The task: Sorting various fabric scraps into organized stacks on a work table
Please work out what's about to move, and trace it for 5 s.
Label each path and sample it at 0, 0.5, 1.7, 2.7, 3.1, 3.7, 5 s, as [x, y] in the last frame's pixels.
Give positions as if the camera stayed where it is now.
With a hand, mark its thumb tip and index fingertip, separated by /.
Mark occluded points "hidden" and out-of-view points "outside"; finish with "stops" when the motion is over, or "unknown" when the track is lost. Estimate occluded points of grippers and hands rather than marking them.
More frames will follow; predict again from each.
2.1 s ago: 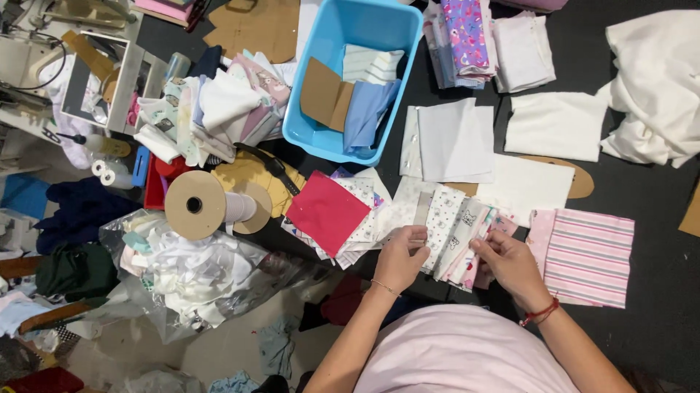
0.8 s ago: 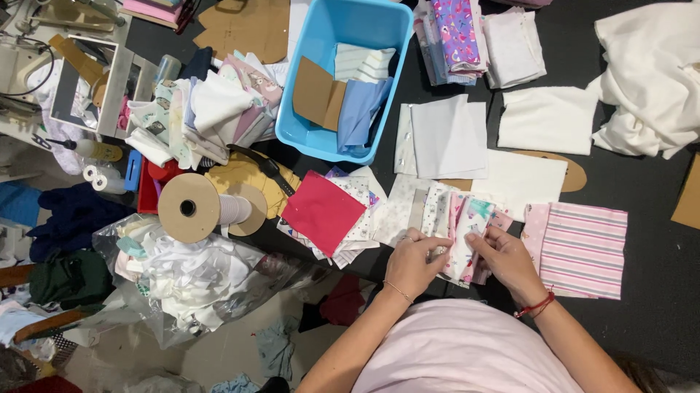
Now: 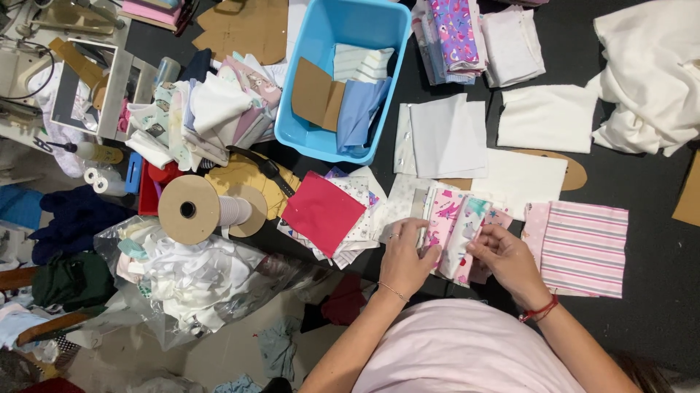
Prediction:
white fabric with teal and pink animal print: [467, 231] [459, 225] [479, 133] [458, 140] [458, 140] [458, 134] [455, 113]
pale grey-white fabric pieces: [442, 139] [442, 139] [442, 139] [442, 139] [442, 139] [405, 97] hidden
pink fabric with multicolored figures: [498, 221] [491, 220] [553, 250] [493, 256] [468, 248] [471, 240] [471, 240]
left hand: [438, 249]/[427, 224] [462, 262]/[431, 223] [457, 148]/[459, 114] [413, 245]/[417, 231] [429, 173]/[427, 169] [432, 132]/[422, 126] [466, 138]/[453, 132]
right hand: [473, 245]/[473, 233] [469, 248]/[467, 229] [566, 263]/[569, 234] [491, 254]/[486, 246] [496, 243]/[488, 238] [512, 238]/[502, 235] [538, 201]/[531, 185]

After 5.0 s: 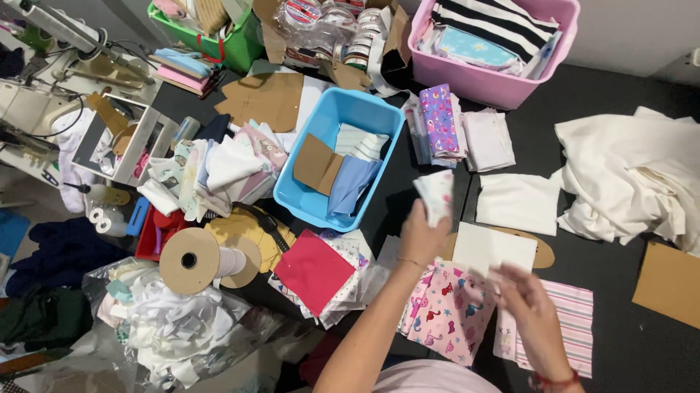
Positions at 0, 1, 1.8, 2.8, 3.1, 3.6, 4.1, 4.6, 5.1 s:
white fabric with teal and pink animal print: [436, 196] [480, 247] [489, 140] stops
pink fabric with multicolored figures: [452, 312] [452, 312] [452, 312] [447, 302] [450, 317] [474, 328] [464, 332] [448, 323] [457, 319]
pink fabric with magenta figures: [418, 299] [418, 299] [418, 299] [418, 299] [418, 299] [418, 299] [418, 299] [414, 297] [447, 306]
left hand: [445, 219]/[435, 213] [462, 246]/[452, 205] [399, 293]/[402, 290] [410, 320]/[401, 309] [409, 319]/[403, 309] [410, 317]/[405, 305] [410, 318]/[406, 304] [407, 315]/[403, 305] [442, 346]/[443, 331]
right hand: [505, 283]/[500, 267] [477, 248]/[476, 240] [512, 194]/[521, 185] [418, 302]/[428, 308] [450, 308]/[451, 313] [480, 320]/[486, 329] [459, 313]/[457, 319] [477, 308]/[479, 322] [446, 305]/[452, 311]

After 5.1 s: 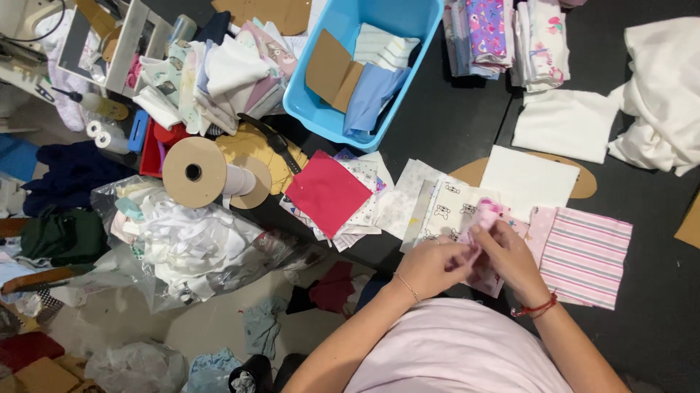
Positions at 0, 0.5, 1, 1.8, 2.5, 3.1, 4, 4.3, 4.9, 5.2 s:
pink fabric with multicolored figures: [489, 242] [484, 254] [484, 248] [476, 252] [471, 245] [430, 256] stops
pink fabric with magenta figures: [481, 226] [470, 239] [467, 238] [467, 237] [463, 249] [448, 255] [448, 255] [448, 255] hidden hidden
stack of white and grey printed fabrics: [429, 204] [434, 207] [435, 210] [431, 213] [451, 213] [439, 212] [438, 194] stops
red fabric square: [328, 193] [328, 193] [328, 193] [328, 193] [328, 193] [328, 193] [324, 185] [319, 183] [448, 234] [460, 238]
white fabric with grey stars: [362, 175] [362, 175] [362, 175] [362, 175] [362, 175] [362, 175] [362, 175] [362, 175] [362, 175] [333, 189]
left hand: [469, 269]/[471, 254] [435, 239]/[425, 224] [423, 232]/[423, 213] [401, 221]/[395, 190] [440, 238]/[439, 235] [428, 236]/[423, 234] [352, 210]/[320, 187] [341, 203]/[331, 198] [415, 276]/[444, 275] [351, 235]/[369, 195]
right hand: [475, 229]/[480, 236] [475, 235]/[478, 235] [461, 230]/[469, 239] [465, 235]/[473, 244] [463, 232]/[472, 242] [466, 222]/[467, 234] [464, 226]/[462, 242] [467, 225]/[468, 235] [472, 211]/[447, 220] [474, 230]/[463, 219]

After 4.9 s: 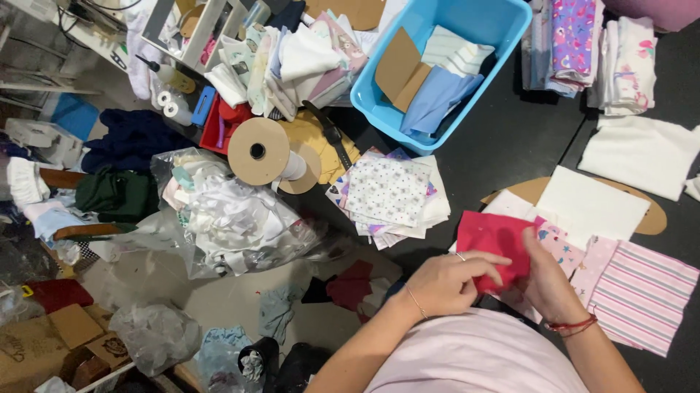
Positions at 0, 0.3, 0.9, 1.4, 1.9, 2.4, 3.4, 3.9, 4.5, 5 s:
red fabric square: [494, 247] [504, 254] [506, 251] [511, 252] [524, 240] [510, 252] [504, 245] [497, 244] [490, 237] [496, 223]
white fabric with grey stars: [387, 191] [382, 185] [366, 165] [450, 229] [426, 225] stops
left hand: [463, 283]/[496, 286] [395, 233]/[419, 196] [347, 183]/[345, 179] [426, 200]/[425, 193] [507, 259]/[513, 233] [502, 251]/[504, 245] [498, 258]/[498, 259] [438, 222]/[442, 218] [454, 215]/[454, 198] [545, 268]/[561, 242]
right hand: [529, 226]/[497, 232] [527, 247]/[515, 234] [529, 248]/[520, 240] [534, 248]/[525, 241] [520, 258]/[521, 239] [519, 256]/[518, 253] [512, 259]/[508, 259] [559, 261]/[558, 260] [568, 258]/[574, 253] [580, 255]/[576, 248]

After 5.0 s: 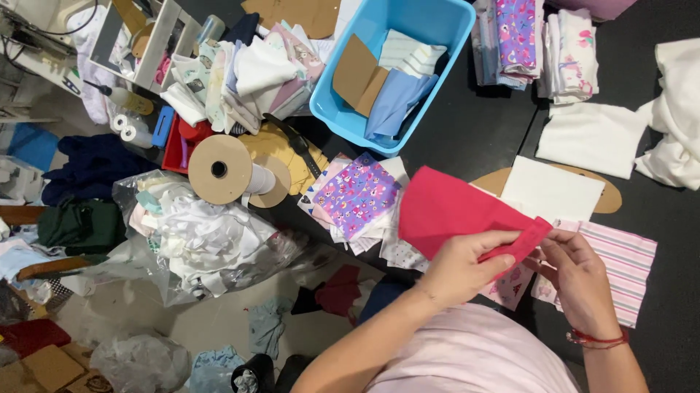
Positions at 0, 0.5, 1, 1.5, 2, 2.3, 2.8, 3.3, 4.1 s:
red fabric square: [465, 218] [454, 231] stops
purple patterned fabric square: [357, 195] [357, 195] [357, 195] [356, 191] [354, 191] [350, 186] [461, 238] [474, 239] [474, 238]
left hand: [512, 260]/[525, 233] [434, 222]/[437, 198] [419, 212]/[425, 187] [380, 227]/[374, 208] [374, 217]/[371, 215] [355, 208]/[357, 207] [445, 271]/[450, 265] [377, 241]/[382, 228] [322, 223]/[305, 209]
right hand: [547, 241]/[543, 236] [528, 241]/[525, 233] [528, 241]/[523, 235] [522, 241]/[516, 236] [523, 245]/[516, 240] [524, 245]/[514, 240] [475, 252]/[479, 270] [495, 242]/[493, 232] [494, 242]/[491, 235]

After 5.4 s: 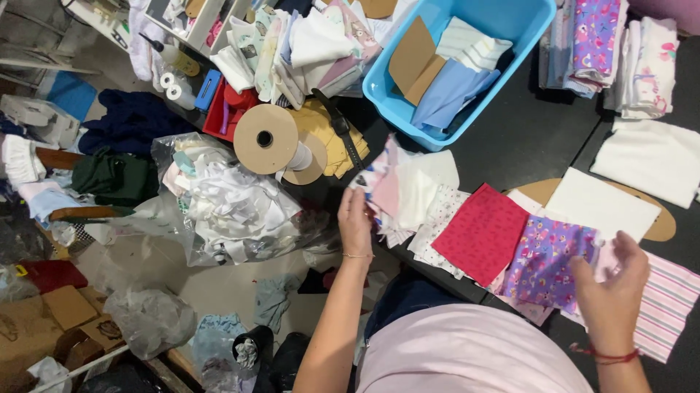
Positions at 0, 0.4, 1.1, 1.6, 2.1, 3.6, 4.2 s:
purple patterned fabric square: [551, 263] [570, 254] stops
bunch of white and pale pink fabric squares: [410, 191] [469, 210] [462, 213] [463, 213] [464, 214] [409, 190] [409, 190]
heart-print fabric square: [370, 183] [438, 212] [373, 186] [373, 186] [375, 180] [477, 218] [483, 214]
red fabric square: hidden [452, 167] [393, 210] [394, 210] [391, 209] [504, 250] [505, 241]
left hand: [360, 190]/[369, 188] [420, 204]/[427, 198] [349, 190]/[346, 189] [358, 210]/[329, 186] [377, 206]/[371, 208] [470, 246]/[470, 239] [459, 217]/[457, 218]
right hand: [574, 259]/[618, 236] [464, 220]/[484, 186] [486, 220]/[496, 195] [487, 221]/[496, 197] [491, 223]/[502, 198] [506, 245]/[518, 225] [523, 231]/[524, 229]

